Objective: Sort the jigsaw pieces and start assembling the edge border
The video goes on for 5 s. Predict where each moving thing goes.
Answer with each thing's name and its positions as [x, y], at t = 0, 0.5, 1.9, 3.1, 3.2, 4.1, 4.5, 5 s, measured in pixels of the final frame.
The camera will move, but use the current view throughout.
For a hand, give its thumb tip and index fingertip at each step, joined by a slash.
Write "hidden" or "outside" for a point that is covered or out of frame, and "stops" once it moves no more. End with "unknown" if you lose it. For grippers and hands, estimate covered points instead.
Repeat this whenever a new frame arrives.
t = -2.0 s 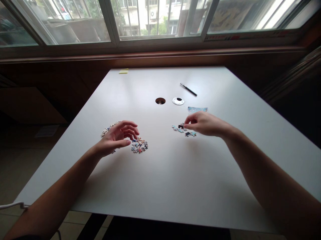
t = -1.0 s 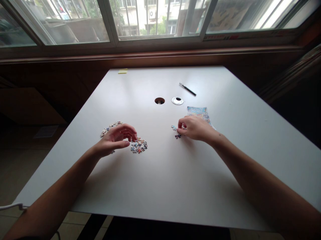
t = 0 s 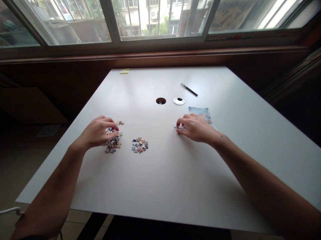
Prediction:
navy and cream jigsaw piece: hidden hidden [142, 154] [152, 155] [152, 156] [184, 141] hidden hidden
pink jigsaw piece: hidden hidden hidden [158, 112] [158, 112] [154, 117] [138, 137] [138, 137]
left hand: [118, 133]/[118, 133] [119, 133]/[118, 135] [138, 151]/[141, 149] [149, 157]/[154, 158] [149, 157]/[155, 158] [151, 120]/[157, 121] [126, 131]/[135, 134] [119, 139]/[118, 137]
right hand: [178, 130]/[178, 128] [176, 128]/[178, 127] [171, 136]/[170, 134] [155, 158]/[153, 156] [156, 156]/[154, 155] [190, 140]/[191, 142] [187, 143]/[191, 145] [184, 149]/[190, 149]

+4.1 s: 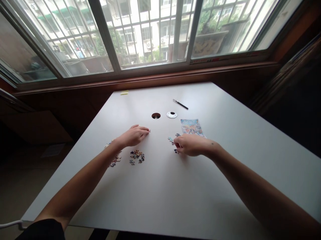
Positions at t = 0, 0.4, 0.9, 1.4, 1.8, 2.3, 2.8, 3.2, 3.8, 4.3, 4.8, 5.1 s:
pink jigsaw piece: [149, 131] [136, 150] stops
dark multicolored jigsaw piece: hidden hidden hidden hidden [122, 143] [130, 141] [138, 144] [154, 159] [183, 138] [181, 148] hidden hidden
left hand: [146, 134]/[151, 135] [124, 145]/[132, 147] [118, 153]/[118, 151] [119, 150]/[119, 149] [121, 144]/[124, 143] [127, 145]/[129, 145] [138, 150]/[133, 142] [153, 162]/[151, 159] [126, 142]/[125, 141] [120, 139]/[119, 138] [112, 136]/[113, 136] [120, 139]/[120, 136]
right hand: [180, 149]/[181, 151] [177, 153]/[181, 154] [174, 158]/[179, 158] [174, 159]/[180, 159] [174, 158]/[181, 159] [176, 158]/[182, 158] [177, 154]/[182, 155] [159, 156]/[157, 154] [184, 136]/[185, 138] [183, 145]/[184, 147] [182, 142]/[183, 144] [181, 142]/[183, 144]

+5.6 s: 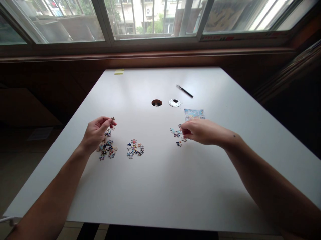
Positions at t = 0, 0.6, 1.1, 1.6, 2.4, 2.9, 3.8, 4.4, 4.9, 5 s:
tan patterned jigsaw piece: [113, 119] [128, 137] stops
black and white jigsaw piece: hidden hidden hidden hidden [133, 144] [150, 165] [173, 139] hidden hidden hidden
left hand: [112, 121]/[115, 123] [124, 137]/[127, 136] [114, 127]/[117, 126] [114, 127]/[113, 128] [133, 141]/[133, 140] [145, 166]/[148, 166] [137, 152]/[139, 151] [127, 139]/[126, 137] [104, 125]/[105, 124] [108, 128]/[107, 126]
right hand: [188, 135]/[190, 138] [186, 137]/[190, 139] [185, 138]/[189, 139] [186, 138]/[189, 140] [180, 146]/[179, 149] [153, 166]/[150, 163] [176, 137]/[174, 138] [175, 143]/[172, 140] [178, 135]/[177, 136] [178, 135]/[177, 136]

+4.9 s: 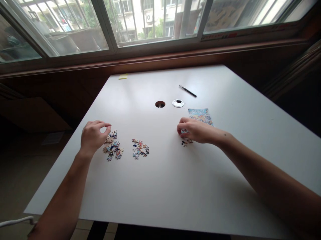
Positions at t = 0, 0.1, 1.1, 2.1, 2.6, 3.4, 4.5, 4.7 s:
dark patterned jigsaw piece: hidden hidden hidden hidden hidden hidden [151, 145] [156, 149]
left hand: [110, 127]/[111, 127] [114, 131]/[113, 129] [126, 136]/[127, 136] [120, 158]/[121, 151] [119, 151]/[117, 148] [120, 150]/[117, 147] [136, 160]/[148, 145] [136, 174]/[152, 150]
right hand: [183, 135]/[182, 136] [183, 135]/[182, 136] [182, 135]/[183, 137] [182, 135]/[182, 136] [182, 135]/[182, 136] [182, 135]/[182, 136] [173, 141]/[171, 141] [163, 150]/[162, 148]

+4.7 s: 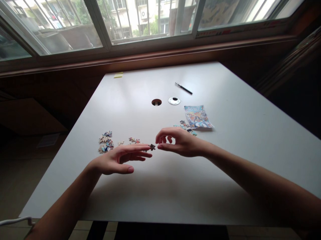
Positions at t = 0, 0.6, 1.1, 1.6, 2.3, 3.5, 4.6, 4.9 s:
dark patterned jigsaw piece: [152, 147] [156, 150] [177, 129] [178, 134] hidden hidden hidden hidden
cream patterned jigsaw piece: [121, 143] [121, 143] [121, 143] [122, 141] [122, 140] [156, 161] [177, 125] hidden
left hand: [133, 172]/[149, 147] [131, 184]/[152, 157] [132, 181]/[146, 171] [117, 159]/[119, 161] [123, 142]/[123, 141] [150, 162]/[156, 160] [132, 139]/[135, 139] [128, 136]/[131, 135]
right hand: [159, 147]/[159, 146] [160, 151]/[161, 153] [181, 129]/[181, 130] [180, 134]/[182, 135] [185, 133]/[186, 134] [161, 170]/[160, 164] [180, 125]/[179, 125] [180, 126]/[178, 126]

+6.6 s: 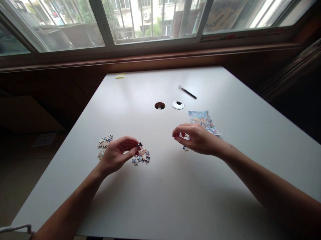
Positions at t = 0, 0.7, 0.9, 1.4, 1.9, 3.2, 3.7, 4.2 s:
dark multicolored jigsaw piece: [140, 145] [161, 162] [176, 126] [181, 125] [180, 126] [180, 126] [180, 126] hidden
brownish jigsaw piece: hidden hidden hidden hidden hidden [110, 130] [128, 136] hidden
left hand: [139, 150]/[139, 145] [151, 168]/[159, 166] [145, 161]/[153, 161] [144, 158]/[150, 158] [143, 158]/[150, 158] [109, 130]/[111, 131] [127, 136]/[130, 136] [146, 146]/[148, 147]
right hand: [178, 138]/[176, 140] [169, 162]/[165, 165] [181, 128]/[180, 130] [186, 124]/[185, 126] [185, 125]/[187, 127] [184, 125]/[187, 127] [186, 125]/[186, 125] [183, 126]/[181, 127]

